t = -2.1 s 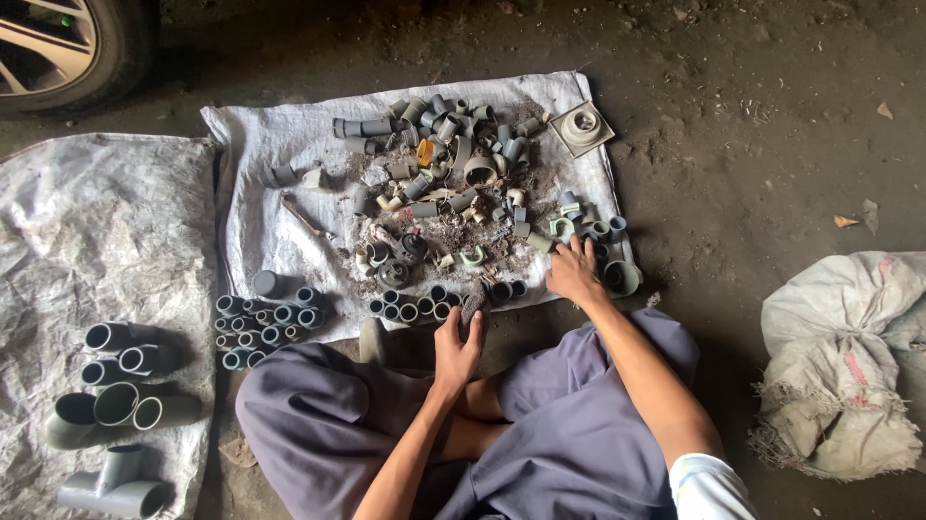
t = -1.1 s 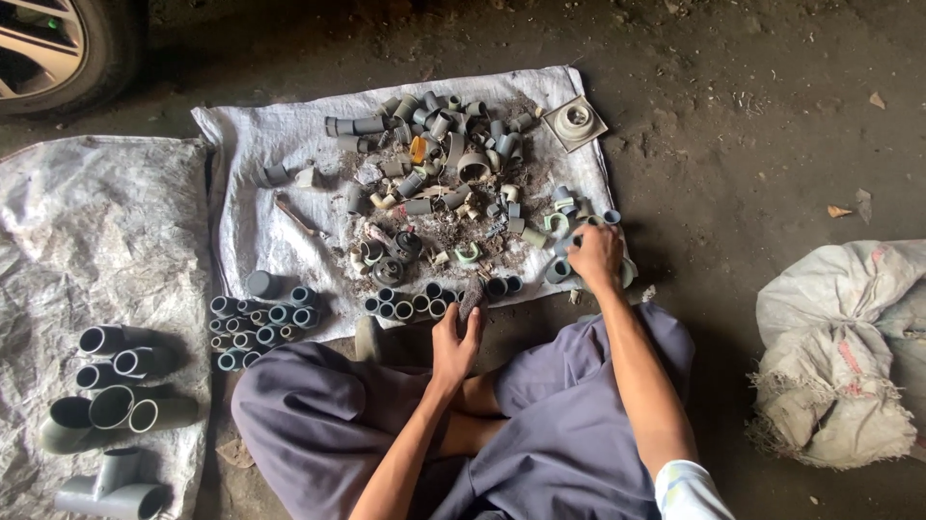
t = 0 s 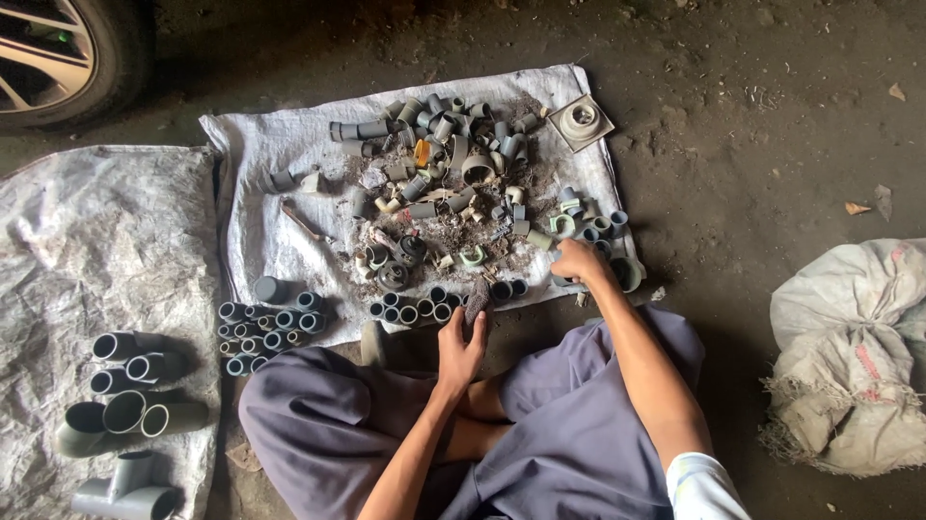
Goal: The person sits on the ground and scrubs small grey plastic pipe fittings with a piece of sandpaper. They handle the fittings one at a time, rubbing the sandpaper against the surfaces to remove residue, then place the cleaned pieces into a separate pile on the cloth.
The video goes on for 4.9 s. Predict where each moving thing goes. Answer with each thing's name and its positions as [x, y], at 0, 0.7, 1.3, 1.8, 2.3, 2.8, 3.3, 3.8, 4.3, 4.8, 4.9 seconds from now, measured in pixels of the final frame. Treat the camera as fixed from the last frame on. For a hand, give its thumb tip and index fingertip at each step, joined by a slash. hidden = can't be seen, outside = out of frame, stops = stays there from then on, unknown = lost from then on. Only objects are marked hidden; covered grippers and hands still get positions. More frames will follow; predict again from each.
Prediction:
small olive-green pipe fitting: [540, 240] [540, 240] [540, 240] [540, 240] [540, 240] [540, 240] [540, 240] [533, 240] [550, 247] [553, 256] [553, 256]
short blue-grey pipe socket: hidden [581, 243] [569, 225] [569, 242] [574, 241] [571, 243] [571, 246] hidden hidden hidden hidden
right hand: [549, 268]/[555, 254] [541, 276]/[551, 263] [552, 229]/[560, 212] [562, 252]/[564, 236] [570, 252]/[568, 242] [568, 251]/[566, 240] [561, 255]/[569, 228] [533, 254]/[524, 235] [545, 257]/[547, 243] [548, 264]/[554, 249] [550, 263]/[555, 249]

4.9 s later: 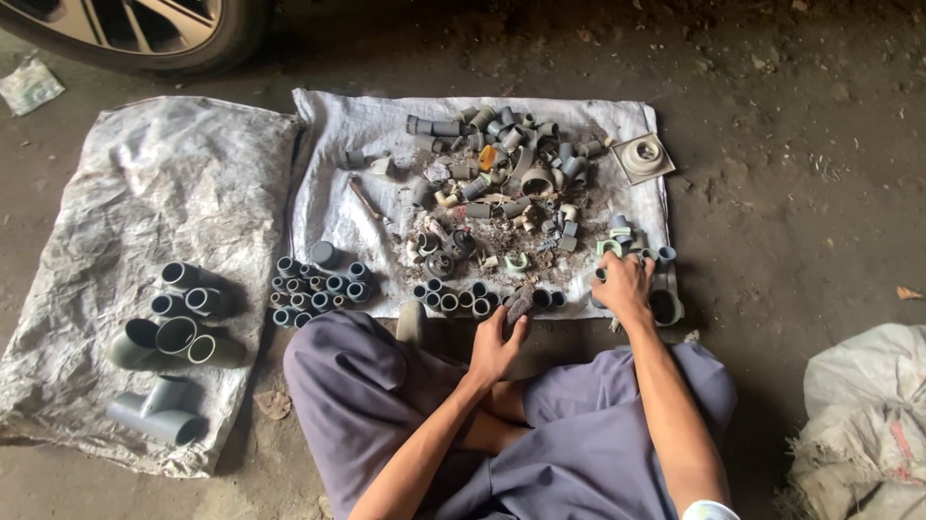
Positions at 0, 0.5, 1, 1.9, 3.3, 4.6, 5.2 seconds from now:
grey-brown sandpaper piece: [519, 303] [518, 303] [517, 303] [517, 300] hidden [569, 312] [569, 312]
small grey pipe coupling: [476, 186] [476, 186] [476, 186] [476, 186] [469, 181] [584, 269] [585, 268]
left hand: [522, 320]/[512, 327] [521, 322]/[510, 328] [521, 321]/[511, 327] [521, 318]/[514, 321] [526, 313]/[523, 310] [505, 311]/[504, 302] [510, 307]/[512, 303]
right hand: [594, 283]/[602, 270] [591, 282]/[600, 269] [589, 278]/[593, 268] [555, 278]/[559, 289] [453, 193]/[466, 172] [567, 266]/[578, 255] [572, 269]/[584, 261]

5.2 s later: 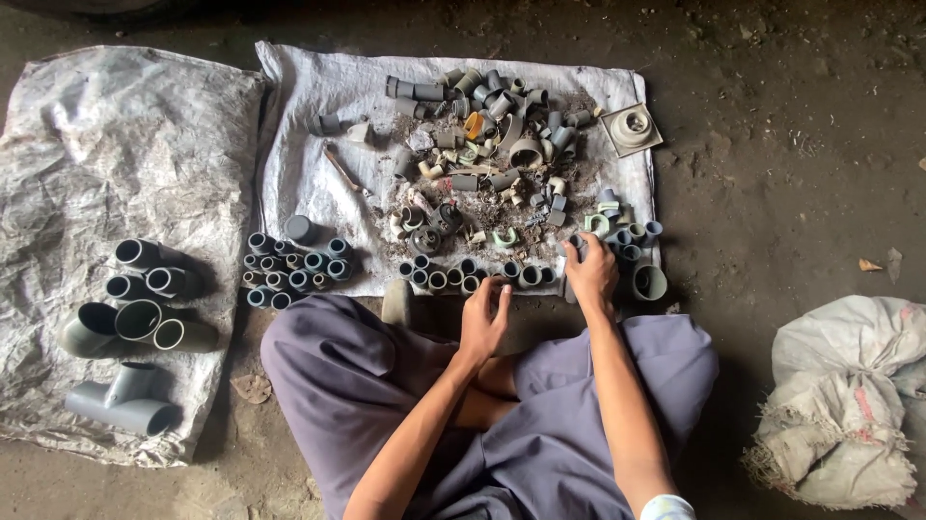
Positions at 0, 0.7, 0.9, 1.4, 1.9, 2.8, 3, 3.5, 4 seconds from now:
grey-brown sandpaper piece: [569, 290] hidden hidden hidden [547, 264] [557, 443] [555, 436] [583, 504] outside
small grey pipe coupling: [577, 244] [527, 223] [522, 227] [517, 230] [538, 210] [486, 353] [476, 354] [498, 429] [504, 423]
left hand: [508, 287]/[509, 283] [521, 294]/[508, 308] [521, 293]/[508, 307] [521, 293]/[507, 306] [520, 294]/[507, 307] [492, 359]/[497, 362] [471, 361]/[491, 378] [471, 423]/[499, 384] [465, 423]/[486, 379]
right hand: [565, 245]/[577, 237] [514, 225]/[518, 213] [509, 233]/[513, 221] [507, 237]/[512, 224] [549, 207]/[553, 199] [557, 359]/[569, 312] [563, 370]/[563, 351] [559, 437]/[578, 402] [545, 463]/[555, 438]

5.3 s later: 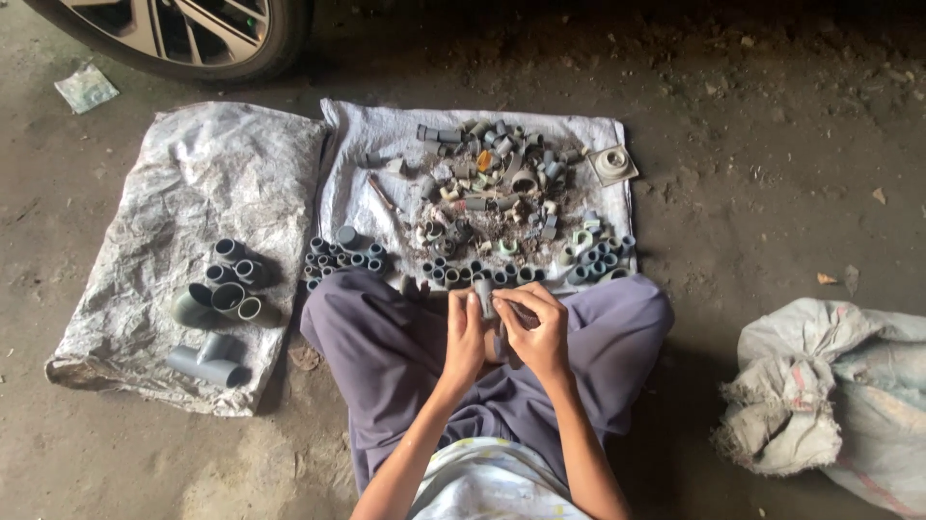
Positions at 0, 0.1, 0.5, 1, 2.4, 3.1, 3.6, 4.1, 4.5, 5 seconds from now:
grey-brown sandpaper piece: [514, 318] [516, 309] [510, 284] [515, 275] [489, 377] [563, 368] [693, 357] [718, 190] [593, 181] [554, 206]
small grey pipe coupling: [483, 298] [487, 292] [472, 268] [483, 265] [475, 339] [579, 325] [782, 319] [742, 83] [566, 111] [515, 202]
left hand: [469, 299]/[481, 297] [477, 298]/[484, 298] [464, 274]/[470, 261] [478, 273]/[490, 261] [468, 357]/[460, 320] [248, 394]/[220, 388] [327, 357]/[334, 315] [356, 311]/[372, 273] [378, 271]/[387, 242] [511, 224]/[506, 193]
right hand: [497, 299]/[493, 295] [500, 288]/[496, 285] [498, 278]/[496, 266] [502, 260]/[499, 260] [480, 340]/[488, 324] [577, 327]/[589, 322] [748, 327]/[776, 331] [744, 63]/[735, 85] [566, 121]/[587, 103] [515, 209]/[542, 171]

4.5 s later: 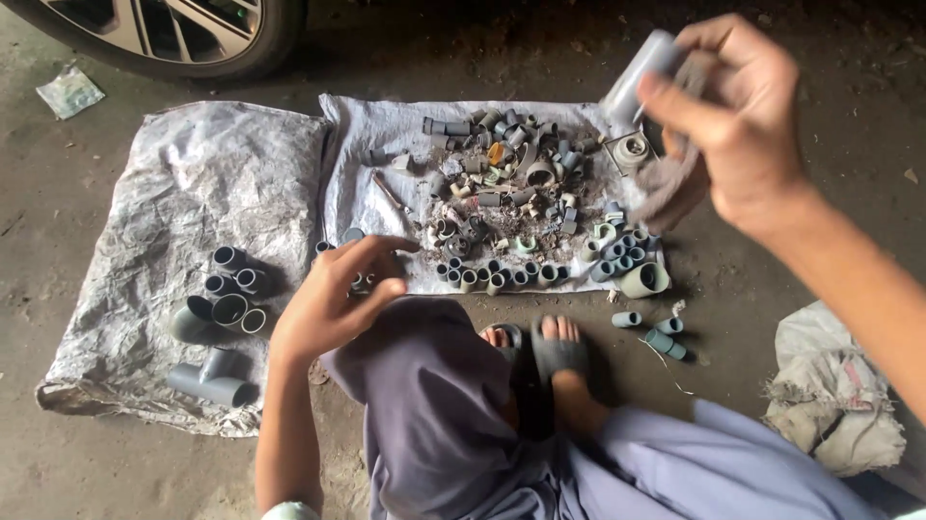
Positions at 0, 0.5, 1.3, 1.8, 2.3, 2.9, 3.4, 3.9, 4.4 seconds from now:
grey-brown sandpaper piece: [676, 166] [619, 199] [611, 221] [611, 206] [573, 224] [562, 236] [575, 251] [580, 238] [580, 245]
small grey pipe coupling: [642, 78] [571, 195] [580, 185] [577, 185] [549, 208] [536, 210] [554, 232] [557, 219] [560, 229]
left hand: [409, 286]/[416, 250] [570, 223]/[557, 185] [575, 197]/[593, 181] [576, 197]/[587, 192] [542, 220]/[560, 210] [535, 221]/[542, 206] [548, 233]/[560, 219] [556, 229]/[558, 203] [556, 230]/[562, 212]
right hand: [642, 92]/[671, 67] [572, 204]/[602, 156] [597, 186]/[598, 174] [601, 183]/[604, 170] [576, 197]/[579, 187] [561, 218]/[554, 210] [581, 215]/[580, 204] [571, 218]/[574, 207] [581, 208]/[577, 203]

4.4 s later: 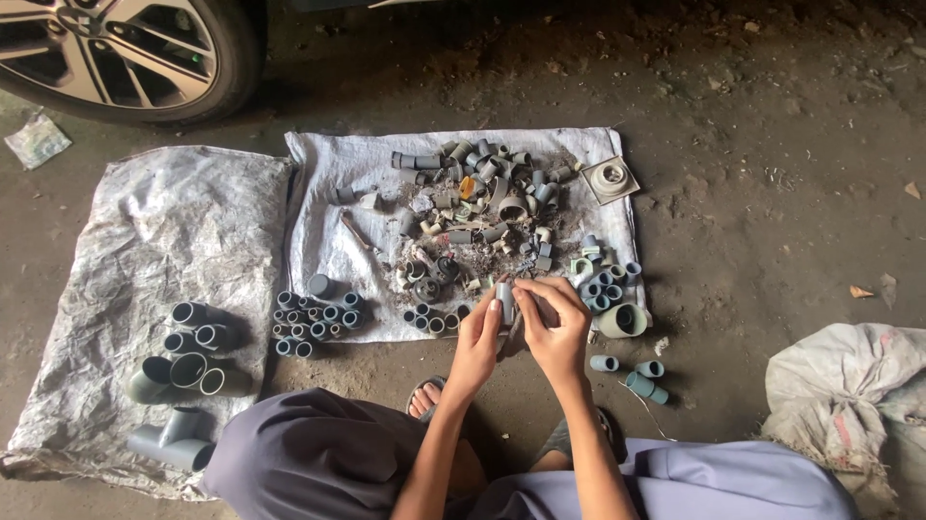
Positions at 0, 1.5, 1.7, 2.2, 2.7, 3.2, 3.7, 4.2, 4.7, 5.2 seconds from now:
small grey pipe coupling: [503, 302] [494, 292] [493, 293] [494, 296] [493, 293] [486, 293] [485, 295] [489, 298] [506, 304] [492, 291]
left hand: [497, 306]/[507, 281] [490, 305]/[495, 274] [488, 308]/[493, 278] [485, 309]/[493, 280] [483, 305]/[497, 286] [484, 302]/[503, 300] [478, 296]/[501, 313] [480, 303]/[487, 286] [494, 307]/[506, 298] [486, 304]/[499, 293]
right hand: [518, 288]/[513, 283] [510, 302]/[505, 300] [506, 306]/[501, 304] [510, 303]/[508, 300] [516, 299]/[513, 294] [496, 311]/[493, 309] [506, 300]/[502, 296] [504, 305]/[501, 295] [523, 296]/[518, 292] [508, 310]/[502, 307]

